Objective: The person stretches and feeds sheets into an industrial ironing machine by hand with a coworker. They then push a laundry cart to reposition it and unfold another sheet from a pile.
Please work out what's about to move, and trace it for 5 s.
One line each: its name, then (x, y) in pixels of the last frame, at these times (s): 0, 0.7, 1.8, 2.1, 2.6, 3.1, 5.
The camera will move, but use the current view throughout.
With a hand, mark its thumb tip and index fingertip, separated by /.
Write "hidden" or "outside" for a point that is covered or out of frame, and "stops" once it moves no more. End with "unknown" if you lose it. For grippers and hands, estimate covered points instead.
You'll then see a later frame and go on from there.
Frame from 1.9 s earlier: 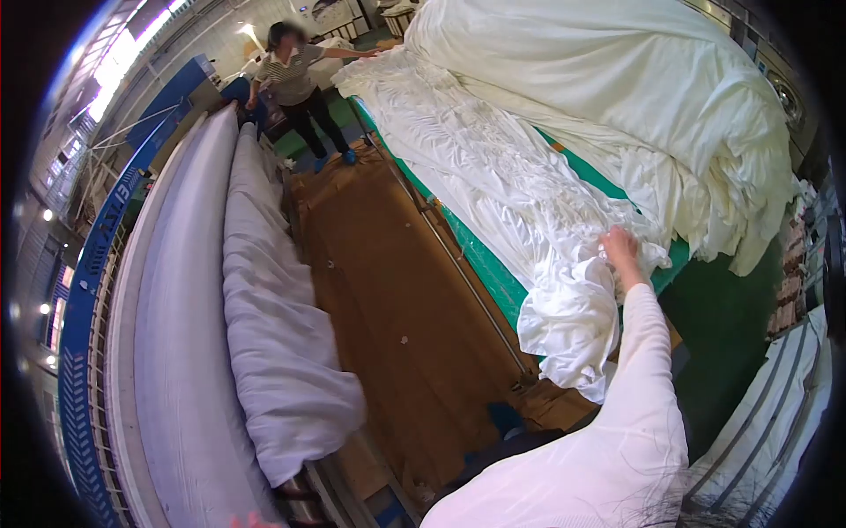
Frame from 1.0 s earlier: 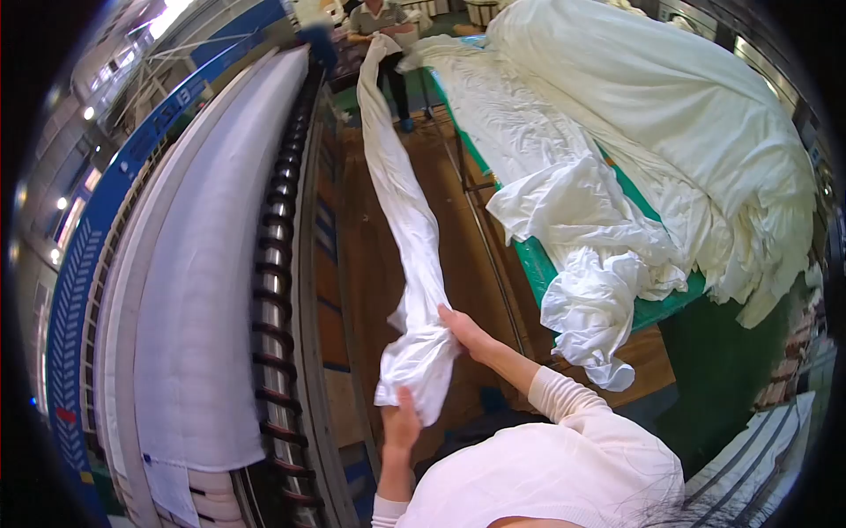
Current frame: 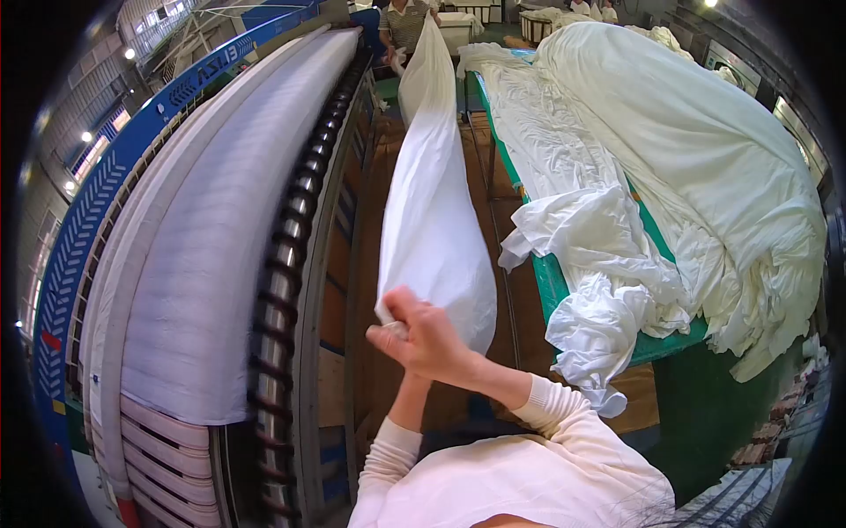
white sheet: (434, 224) (390, 276) (418, 244) (436, 251) (424, 236) (427, 259) (382, 219)
white sheet: (575, 218) (575, 218) (575, 218) (575, 218) (575, 218) (575, 218) (596, 206)
left hand: (452, 319)/(418, 291) (314, 363)/(322, 344) (404, 372)/(411, 343) (398, 415)/(402, 407) (409, 375)/(410, 373) (401, 390)/(399, 392) (167, 369)/(144, 366)
right hand: (381, 333)/(385, 312) (452, 356)/(449, 362) (479, 362)/(473, 351) (481, 365)/(481, 349) (462, 406)/(466, 377) (477, 394)/(479, 379) (571, 269)/(586, 245)

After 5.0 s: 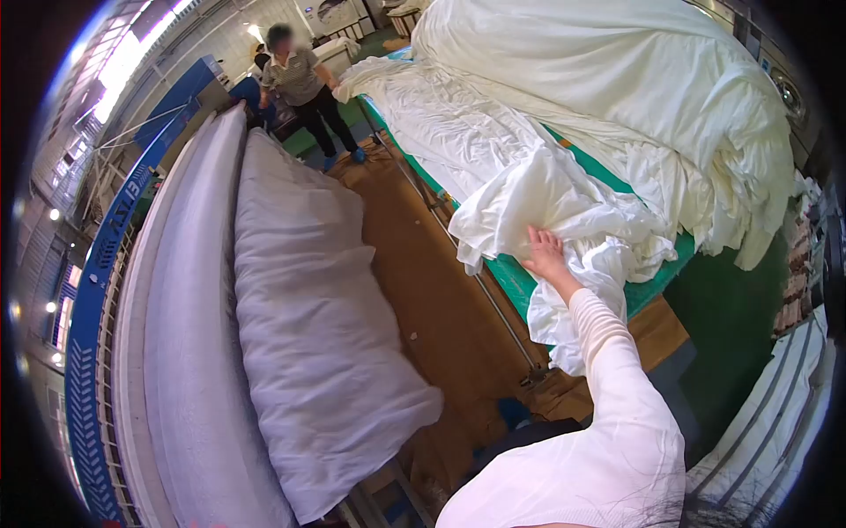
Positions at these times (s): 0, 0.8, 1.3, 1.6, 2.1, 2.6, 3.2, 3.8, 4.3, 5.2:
white sheet: (311, 317) (185, 404) stops
white sheet: (516, 198) (444, 256) (421, 255) (394, 278) (341, 351) (355, 353) (301, 330) (300, 336) (283, 378) (336, 349)
left hand: (209, 522)/(191, 527) (396, 347)/(373, 333) (303, 369)/(307, 351) (327, 415)/(320, 411) (375, 455)/(406, 430) (373, 430)/(370, 407) (261, 478)/(261, 432) (293, 460)/(282, 441) (274, 480)/(273, 447) (321, 453)/(332, 455)
right hand: (527, 260)/(531, 229) (412, 405)/(409, 378) (549, 233)/(524, 234) (428, 374)/(417, 351) (440, 463)/(426, 453) (449, 456)/(452, 393) (375, 378)/(373, 328) (413, 350)/(408, 342) (390, 416)/(386, 412) (494, 404)/(491, 392)

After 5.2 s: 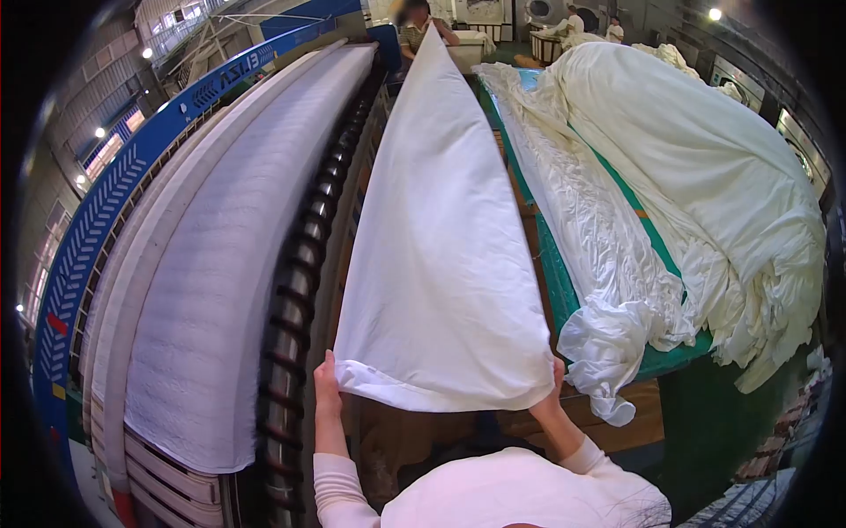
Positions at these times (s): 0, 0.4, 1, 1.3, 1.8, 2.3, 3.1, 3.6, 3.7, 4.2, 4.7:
white sheet: (443, 251) (473, 252) (427, 245) (388, 251) (369, 247) (380, 234) (252, 208) stops
white sheet: hidden hidden hidden (623, 232) (623, 232) (625, 242) (588, 186) (453, 214) (453, 220) (462, 238) (488, 239)
left hand: (335, 356)/(343, 363) (354, 367)/(354, 381) (336, 330)/(342, 315) (231, 315)/(243, 310) (151, 337)/(144, 335) (268, 333)/(259, 330) (459, 317)/(447, 286) (455, 311)/(445, 302) (448, 312)/(439, 303) (372, 315)/(345, 326) (410, 383)/(411, 368)
right hand: (532, 365)/(531, 356) (573, 357)/(569, 352) (521, 381)/(523, 379) (470, 407)/(470, 405) (500, 377)/(498, 378) (662, 292)/(670, 289) (612, 183)/(607, 184) (506, 257)/(498, 261) (517, 260)/(510, 265) (458, 385)/(455, 393) (409, 444)/(413, 421)

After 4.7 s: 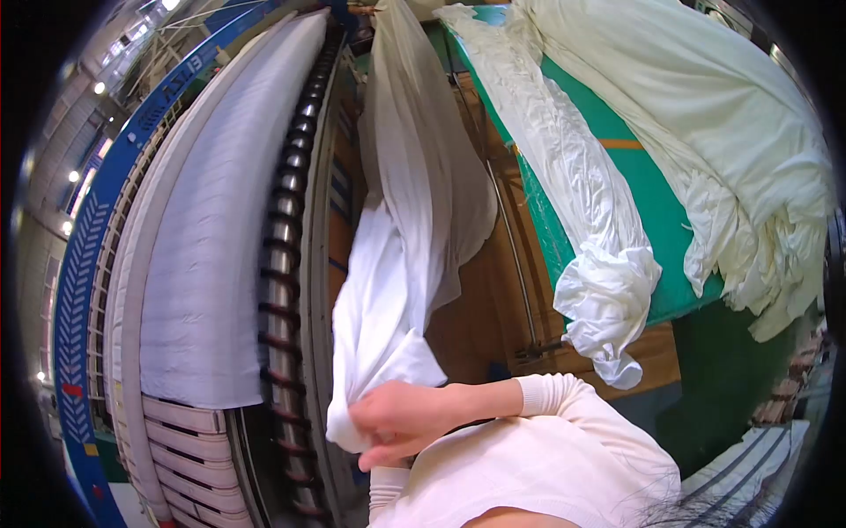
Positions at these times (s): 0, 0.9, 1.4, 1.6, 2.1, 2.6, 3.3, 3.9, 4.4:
white sheet: (403, 238) (432, 209) (439, 194) (443, 199) (431, 194) (428, 207) (408, 233) (445, 234) (364, 255)
left hand: (386, 375)/(390, 355) (406, 421)/(373, 400) (431, 375)/(418, 349) (394, 348)/(390, 337) (328, 335)/(317, 313) (353, 352)/(362, 355) (353, 352)/(361, 327) (455, 336)/(461, 342) (343, 401)/(335, 411)
right hand: (370, 461)/(375, 434) (337, 137)/(335, 111) (452, 251)/(445, 247) (469, 275)/(462, 275) (449, 300)/(439, 299) (561, 279)/(532, 260) (450, 331)/(453, 318) (558, 335)/(563, 294) (466, 392)/(465, 383)

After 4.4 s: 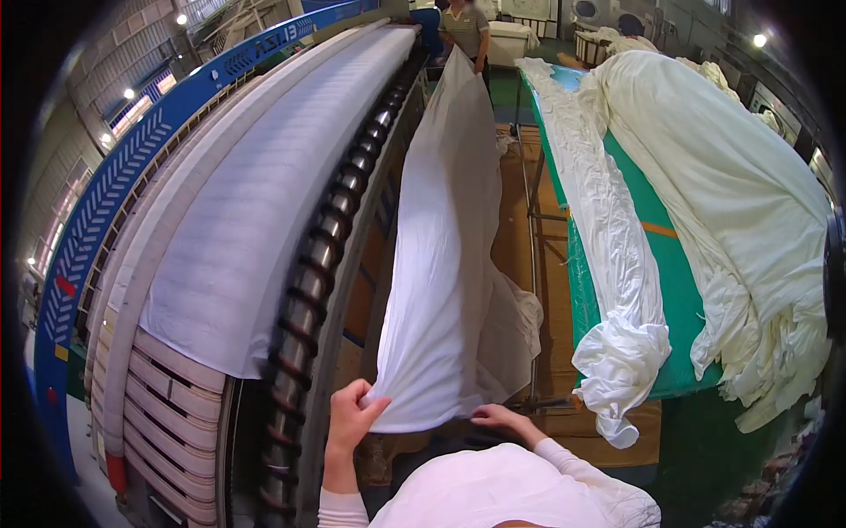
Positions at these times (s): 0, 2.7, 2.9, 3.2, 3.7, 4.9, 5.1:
white sheet: (449, 264) (374, 176) (208, 272) stops
white sheet: (608, 238) (680, 275) (630, 280) (559, 271) (443, 270) (447, 263) (487, 267)
left hand: (377, 396)/(364, 403) (359, 332)/(359, 323) (516, 356)/(512, 317) (484, 362)/(479, 333) (379, 328)/(343, 307) (451, 330)/(441, 329) (475, 343)/(492, 346)
right hand: (472, 422)/(472, 414) (695, 331)/(702, 328) (582, 337)/(575, 321) (497, 369)/(507, 345) (494, 414)/(503, 404) (551, 364)/(542, 358) (562, 357)/(555, 351)

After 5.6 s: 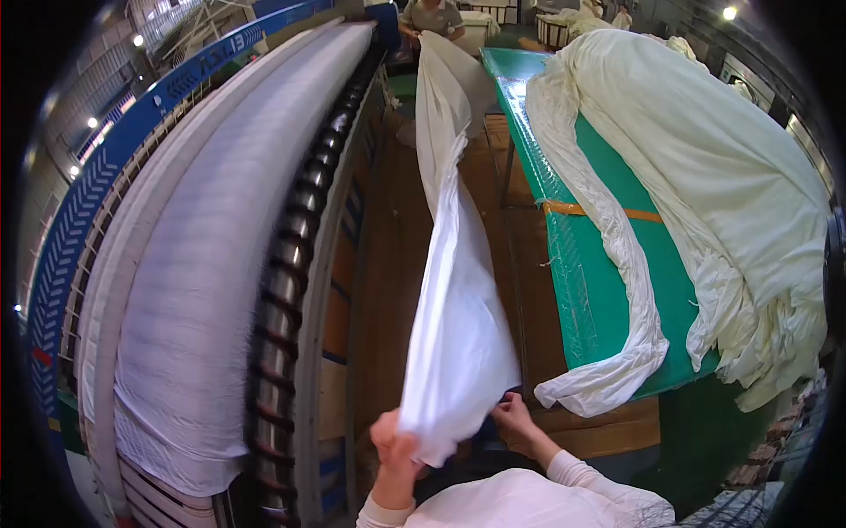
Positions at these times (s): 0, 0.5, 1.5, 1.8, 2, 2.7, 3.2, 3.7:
white sheet: (456, 277) (462, 373) (420, 343) (479, 331) (413, 336) (428, 314) (420, 327) (427, 315)
left hand: (405, 439)/(416, 426) outside (415, 505)/(429, 507) (323, 443)/(336, 443) (306, 457)/(320, 462) (390, 491)/(386, 497) (358, 477)/(358, 479) (404, 479)/(399, 493)
right hand: (486, 408)/(503, 391) (439, 402)/(466, 371) (572, 395)/(582, 381) (600, 407)/(615, 392) (523, 455)/(530, 442) (428, 468)/(421, 458) (447, 470)/(446, 462) (449, 470)/(449, 458)

